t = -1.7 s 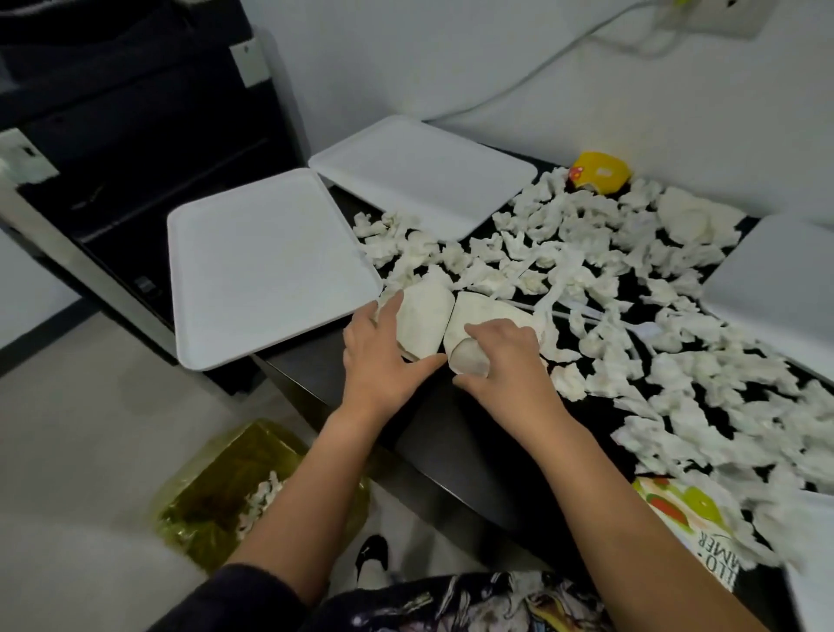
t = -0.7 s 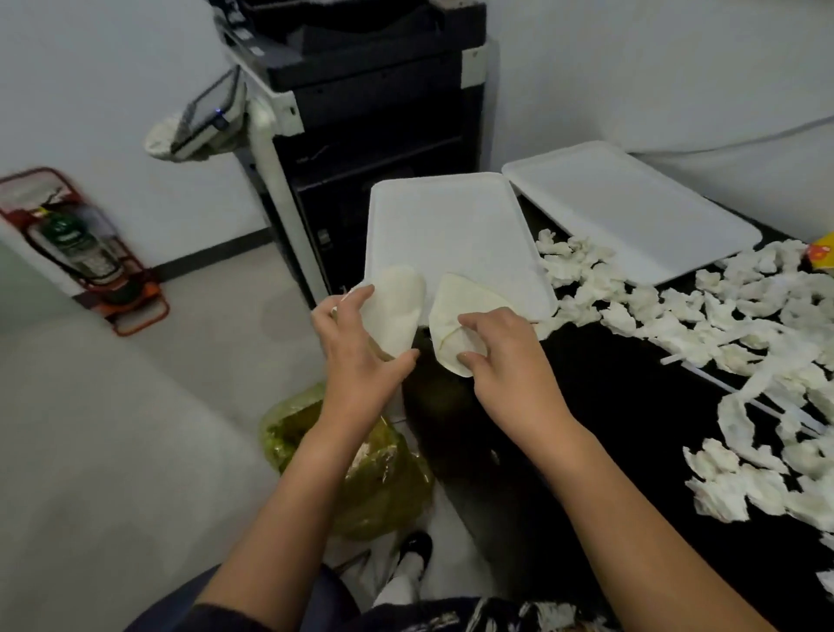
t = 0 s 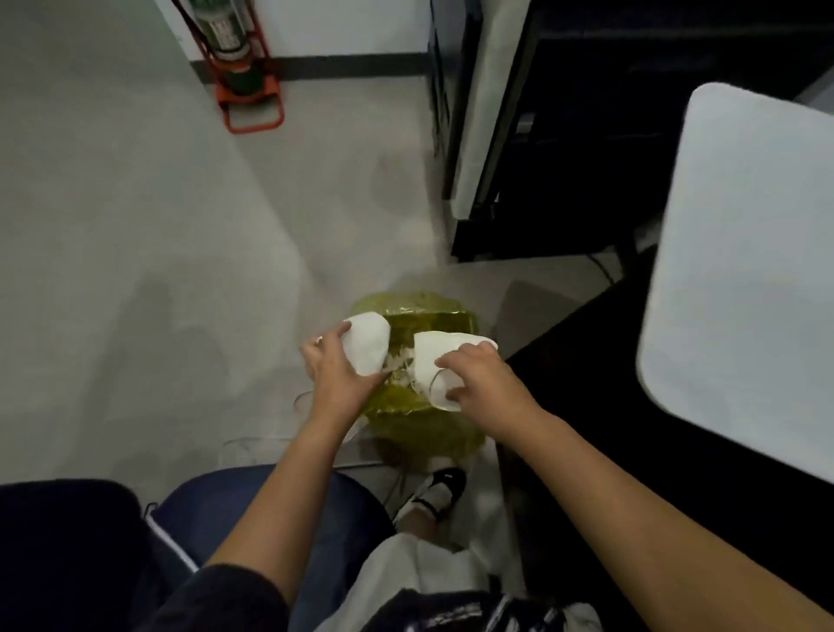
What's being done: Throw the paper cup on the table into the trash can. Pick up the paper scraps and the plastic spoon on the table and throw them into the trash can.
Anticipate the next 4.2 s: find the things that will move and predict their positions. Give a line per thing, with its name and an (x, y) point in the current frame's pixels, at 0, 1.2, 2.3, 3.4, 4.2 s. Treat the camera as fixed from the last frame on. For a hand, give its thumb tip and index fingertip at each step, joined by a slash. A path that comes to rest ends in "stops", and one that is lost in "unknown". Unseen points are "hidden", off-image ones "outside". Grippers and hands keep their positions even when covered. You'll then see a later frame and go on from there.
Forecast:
crumpled white paper scrap: outside outside outside outside (447, 339)
left hand: (389, 371)/(349, 322) (401, 336)/(393, 325) outside outside (438, 337)/(436, 338)
right hand: (451, 387)/(434, 355) (451, 358)/(439, 330) outside outside (517, 445)/(489, 419)

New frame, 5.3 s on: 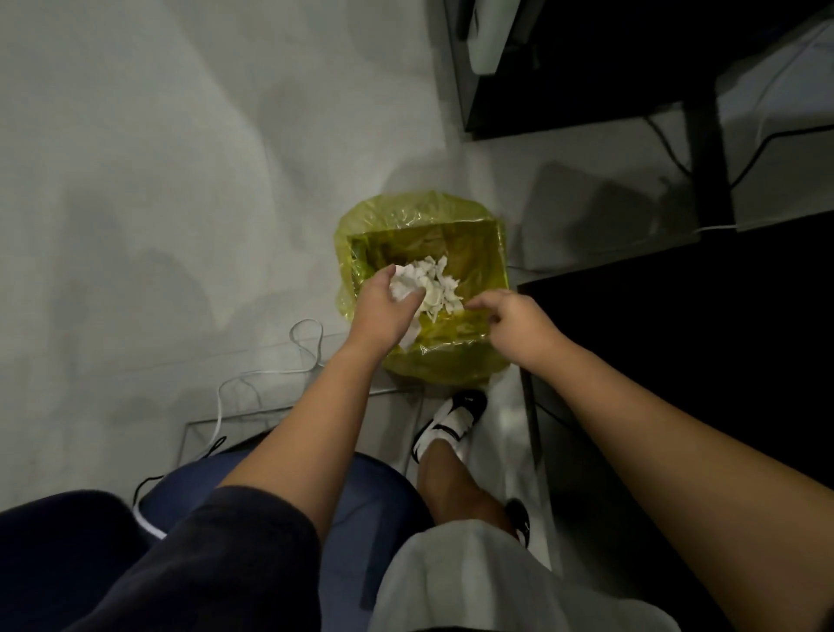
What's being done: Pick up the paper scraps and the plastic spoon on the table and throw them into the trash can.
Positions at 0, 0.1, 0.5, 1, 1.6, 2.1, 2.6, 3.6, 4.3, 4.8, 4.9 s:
crumpled white paper scrap: outside outside outside outside outside outside outside (419, 346) hidden hidden hidden
crumpled white paper scrap: outside outside outside outside outside outside outside (562, 422) hidden hidden hidden
left hand: (421, 286)/(393, 264) (425, 283)/(399, 262) (442, 307)/(443, 292) outside unknown
right hand: (499, 324)/(465, 303) (502, 323)/(471, 302) (535, 352)/(509, 324) outside unknown

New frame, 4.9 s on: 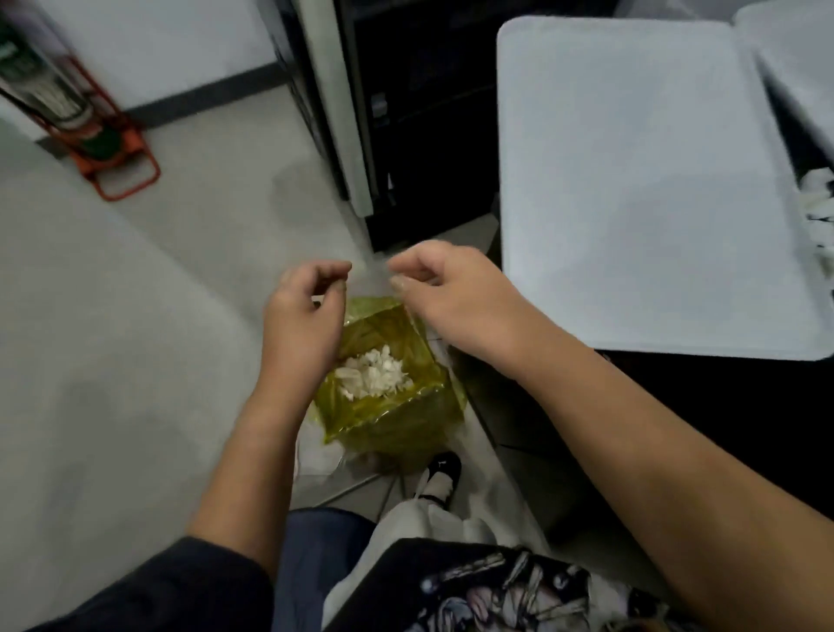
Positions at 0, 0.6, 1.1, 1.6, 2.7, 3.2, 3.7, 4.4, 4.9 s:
long white paper scrap: hidden hidden outside outside (682, 433) (356, 356) (298, 381) (348, 378) hidden
crumpled white paper scrap: hidden hidden outside outside (723, 475) (409, 387) (379, 353) hidden hidden
left hand: (338, 277)/(352, 263) outside outside outside (661, 454)/(687, 422) (366, 381)/(362, 387) (307, 384)/(298, 376) (333, 353)/(327, 340) (335, 359)/(340, 342)
right hand: (389, 270)/(380, 255) outside outside outside (769, 476)/(731, 445) (428, 376)/(407, 369) (391, 347)/(382, 342) (411, 339)/(394, 326) (405, 338)/(392, 327)

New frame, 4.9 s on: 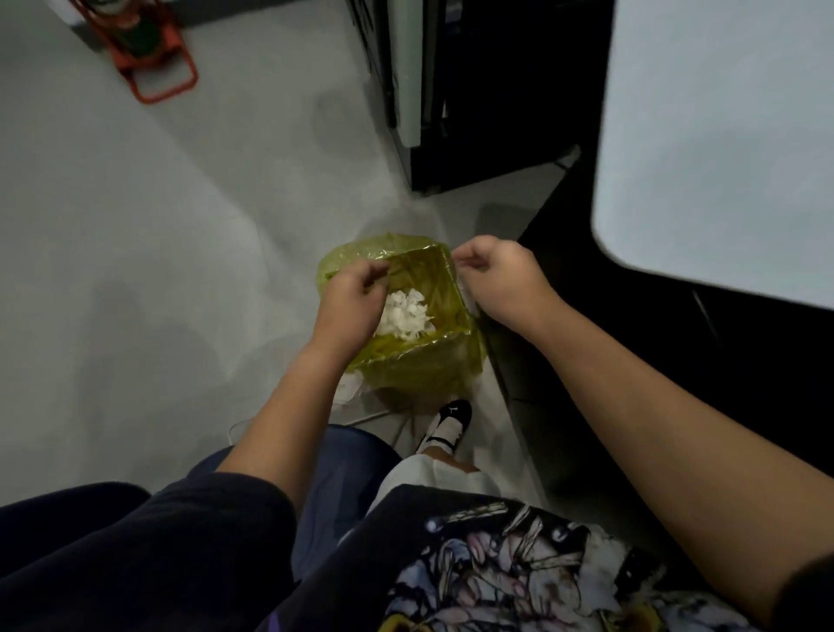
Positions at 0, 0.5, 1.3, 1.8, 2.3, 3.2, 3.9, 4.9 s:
fruit-print paper cup: outside outside outside outside outside (439, 274) (395, 316) (395, 316)
twisted white paper scrap: hidden hidden hidden outside outside (361, 269) (352, 269) hidden
left hand: (384, 277)/(389, 261) (801, 368)/outside outside outside outside (346, 265)/(351, 256) (336, 271)/(342, 265) (377, 209)/(390, 195)
right hand: (463, 261)/(448, 250) outside outside outside outside (458, 279)/(450, 277) (431, 260)/(427, 254) (444, 216)/(430, 203)

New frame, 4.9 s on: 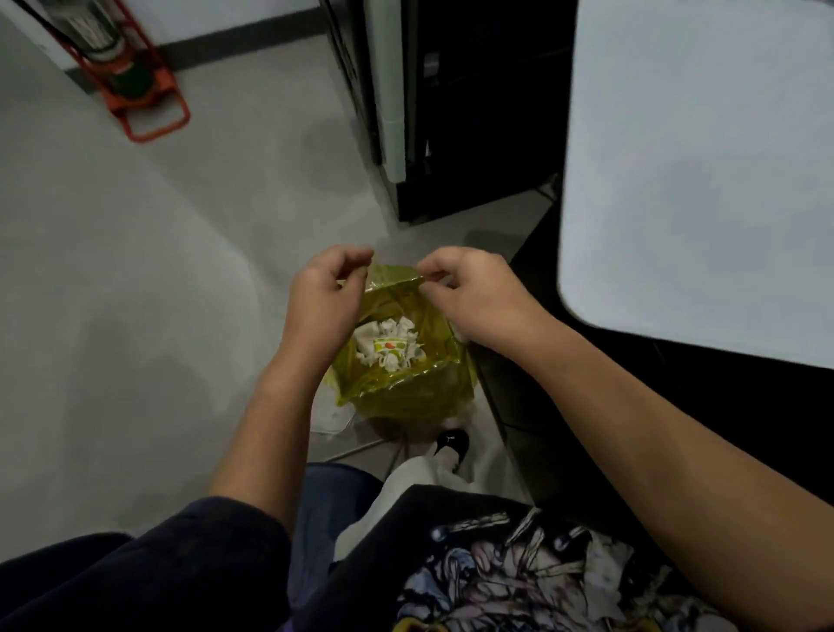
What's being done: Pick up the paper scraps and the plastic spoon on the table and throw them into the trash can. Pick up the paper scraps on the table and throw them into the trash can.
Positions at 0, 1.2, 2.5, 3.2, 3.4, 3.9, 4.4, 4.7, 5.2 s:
crumpled white paper scrap: hidden outside (770, 473) (352, 336) (343, 331) hidden hidden hidden hidden
small white paper scrap: hidden outside outside (428, 343) (409, 319) hidden hidden hidden hidden
left hand: (361, 266)/(373, 251) outside (767, 484)/(793, 468) (363, 341)/(348, 319) (351, 332)/(334, 313) (348, 331)/(337, 314) (390, 324)/(390, 303) (719, 411)/(737, 383) outside
right hand: (423, 275)/(410, 261) outside (804, 519)/(798, 510) (437, 344)/(426, 336) (418, 323)/(408, 314) (417, 319)/(404, 308) (454, 327)/(434, 306) (828, 443)/(801, 411) outside

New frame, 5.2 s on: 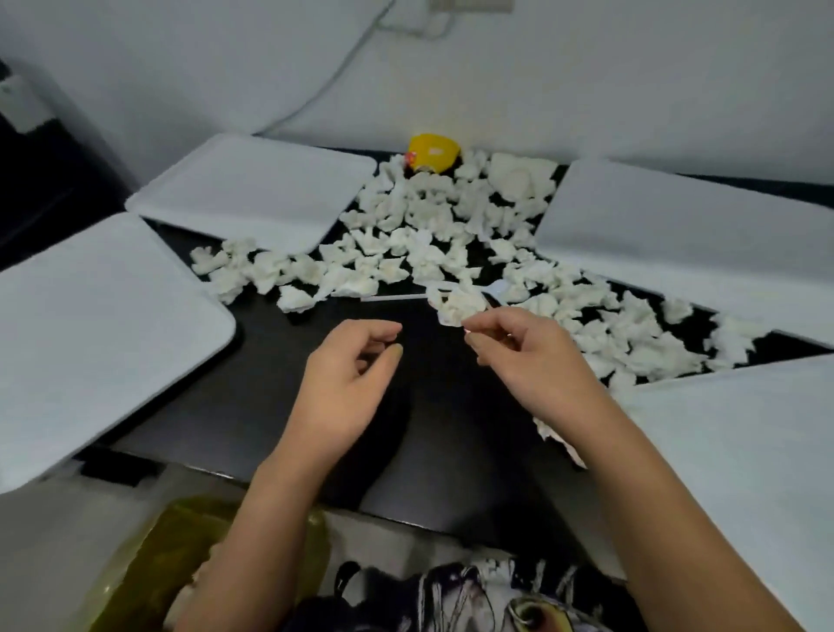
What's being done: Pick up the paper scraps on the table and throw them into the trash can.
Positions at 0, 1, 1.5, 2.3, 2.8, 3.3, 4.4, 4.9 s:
crumpled white paper scrap: hidden (539, 425) (406, 417) outside outside hidden hidden hidden
crumpled white paper scrap: hidden (612, 431) (476, 411) (33, 563) (82, 566) hidden hidden hidden
left hand: (400, 347)/(407, 326) (538, 429)/(548, 423) (401, 418)/(407, 411) outside outside outside (89, 386)/(88, 364) (487, 370)/(501, 344)
right hand: (468, 331)/(455, 321) (621, 430)/(605, 415) (485, 416)/(466, 406) (42, 562)/(5, 563) (82, 565)/(74, 558) (96, 549)/(86, 535) (157, 343)/(135, 322) (575, 345)/(570, 325)

